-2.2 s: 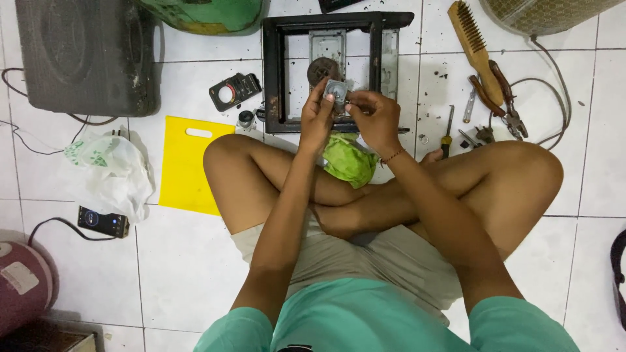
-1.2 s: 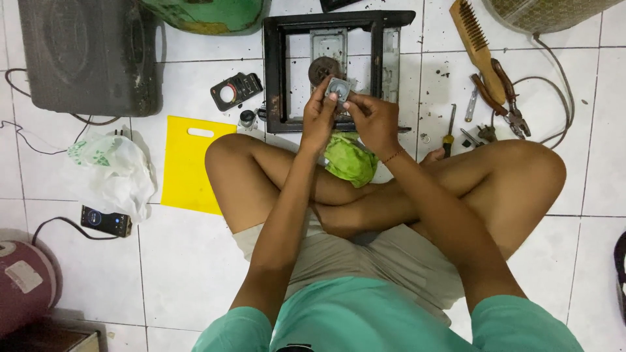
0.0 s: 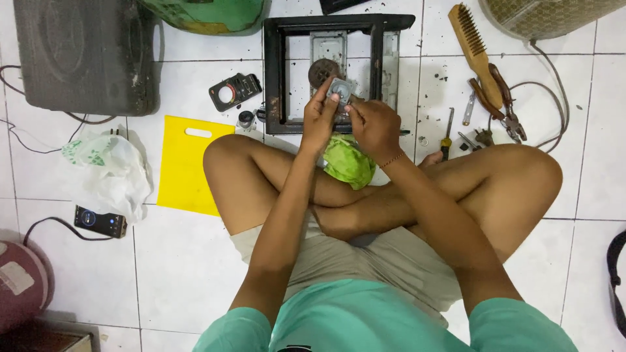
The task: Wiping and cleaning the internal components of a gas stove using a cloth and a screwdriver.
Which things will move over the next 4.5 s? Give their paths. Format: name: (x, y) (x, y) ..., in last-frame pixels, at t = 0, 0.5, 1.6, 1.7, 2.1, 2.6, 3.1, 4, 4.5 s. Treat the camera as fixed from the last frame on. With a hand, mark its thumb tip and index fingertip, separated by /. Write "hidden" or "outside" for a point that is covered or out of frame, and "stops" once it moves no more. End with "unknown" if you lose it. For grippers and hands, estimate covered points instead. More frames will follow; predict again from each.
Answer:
square silver gas valve body: (339, 92) (341, 91) (343, 91) (343, 92) (342, 91) (345, 90) (344, 92) (328, 101) (327, 95)
screwdriver with yellow and dark green handle: (447, 137) (447, 137) (447, 137) (447, 137) (447, 137) (447, 137) (447, 137) (447, 137) (455, 126)
left hand: (334, 96)/(332, 78) (336, 96)/(333, 76) (337, 97)/(335, 75) (337, 97)/(335, 76) (337, 96)/(335, 76) (339, 95)/(338, 74) (338, 94)/(338, 75) (339, 109)/(327, 86) (336, 99)/(326, 77)
right hand: (350, 102)/(353, 114) (352, 103)/(351, 103) (353, 105)/(354, 102) (353, 101)/(355, 110) (355, 98)/(358, 114) (359, 99)/(355, 108) (357, 105)/(358, 108) (457, 125)/(467, 128) (462, 74)/(460, 67)

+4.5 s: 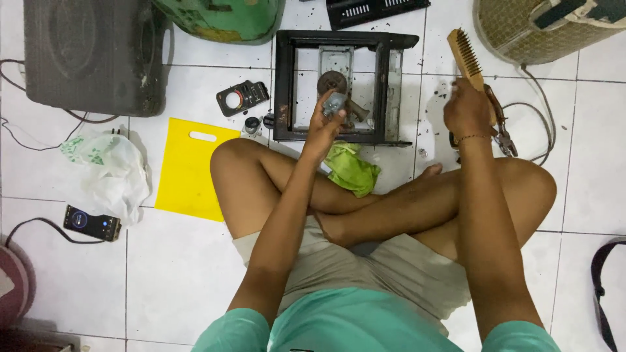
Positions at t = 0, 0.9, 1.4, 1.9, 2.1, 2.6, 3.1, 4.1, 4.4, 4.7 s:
screwdriver with yellow and dark green handle: (454, 139) (380, 133) stops
right hand: (457, 93)/(455, 86) (387, 138)/(380, 125) (384, 137)/(377, 123) (383, 137)/(381, 132) (384, 137)/(383, 132) (387, 136)/(388, 124) (388, 136)/(387, 124) (382, 135)/(385, 127) (385, 140)/(391, 123) (382, 138)/(389, 123)

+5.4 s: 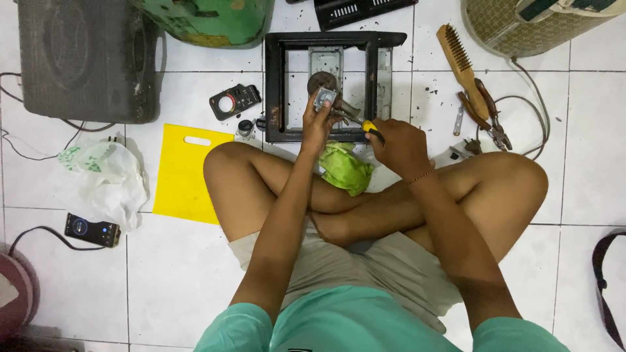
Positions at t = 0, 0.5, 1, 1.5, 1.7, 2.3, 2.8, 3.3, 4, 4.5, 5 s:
screwdriver with yellow and dark green handle: (365, 125) (362, 128) (364, 126) (364, 125) (366, 119) (367, 120) (364, 120) (363, 120) (443, 126) (431, 146) (431, 146)
right hand: (369, 132)/(374, 124) (365, 140)/(373, 128) (369, 135)/(370, 130) (369, 138)/(366, 136) (366, 133)/(371, 122) (369, 129)/(369, 137) (370, 129)/(369, 138) (369, 131)/(368, 123) (450, 116)/(458, 109) (446, 125)/(458, 95) (449, 103)/(450, 103)

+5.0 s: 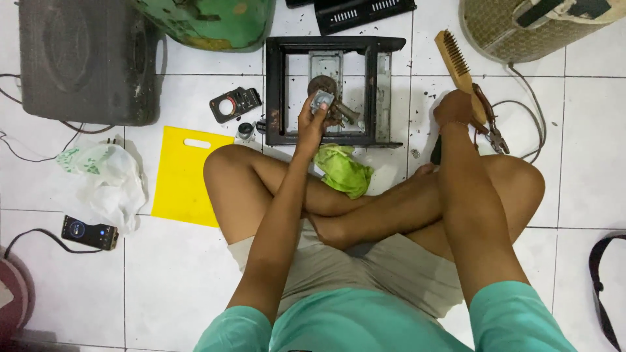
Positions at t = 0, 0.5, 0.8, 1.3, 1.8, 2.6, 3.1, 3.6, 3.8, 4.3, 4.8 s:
square silver gas valve body: (322, 102) (325, 101) (326, 102) (325, 103) (337, 107) (340, 115) (342, 115) (337, 117) (337, 115) (341, 107) (344, 106)
left hand: (323, 103)/(318, 90) (326, 105)/(321, 91) (326, 105)/(321, 91) (327, 107)/(322, 92) (343, 117)/(331, 90) (347, 123)/(335, 96) (346, 122)/(336, 96) (334, 122)/(332, 97) (333, 120)/(330, 95) (338, 119)/(331, 93) (340, 121)/(333, 98)
right hand: (447, 105)/(449, 105) (439, 103)/(435, 102) (436, 103)/(430, 102) (442, 100)/(440, 99) (379, 106)/(375, 96) (351, 121)/(347, 113) (352, 121)/(348, 112) (348, 123)/(346, 114) (348, 121)/(346, 114) (354, 114)/(351, 108) (358, 111)/(354, 107)

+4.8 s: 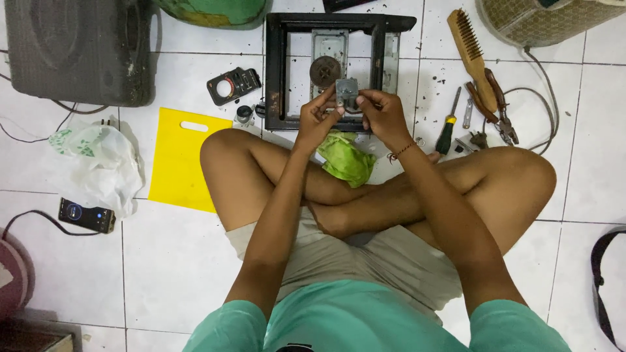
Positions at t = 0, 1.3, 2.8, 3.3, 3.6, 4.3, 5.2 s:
square silver gas valve body: (346, 93) (327, 89) (330, 91) (343, 102) stops
thin bent metal gas tube: hidden hidden (360, 92) (362, 82) (360, 80) (363, 76) (350, 95)
left hand: (342, 109)/(334, 83) (328, 100)/(321, 80) (325, 99)/(324, 84) (326, 95)/(335, 106) (331, 95)/(334, 110) (332, 87)/(341, 97) (336, 90)/(339, 100)
right hand: (361, 98)/(356, 93) (405, 68)/(387, 68) (366, 90)/(362, 85) (366, 90)/(363, 90) (368, 87)/(365, 88) (365, 90)/(365, 82) (354, 103)/(353, 93)

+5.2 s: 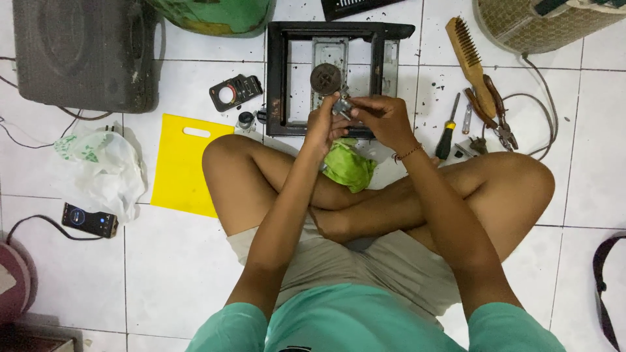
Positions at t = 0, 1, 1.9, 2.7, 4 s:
square silver gas valve body: (342, 108) (351, 94) (351, 101) stops
thin bent metal gas tube: (350, 100) (366, 92) (371, 91) (374, 82) (348, 83)
left hand: (337, 95)/(339, 105) (361, 108)/(339, 75) (361, 115)/(345, 83) (359, 111)/(340, 78) (356, 109)/(340, 81)
right hand: (355, 108)/(354, 98) (368, 99)/(366, 93) (376, 88)/(376, 82) (389, 91)/(402, 67) (358, 107)/(357, 92)

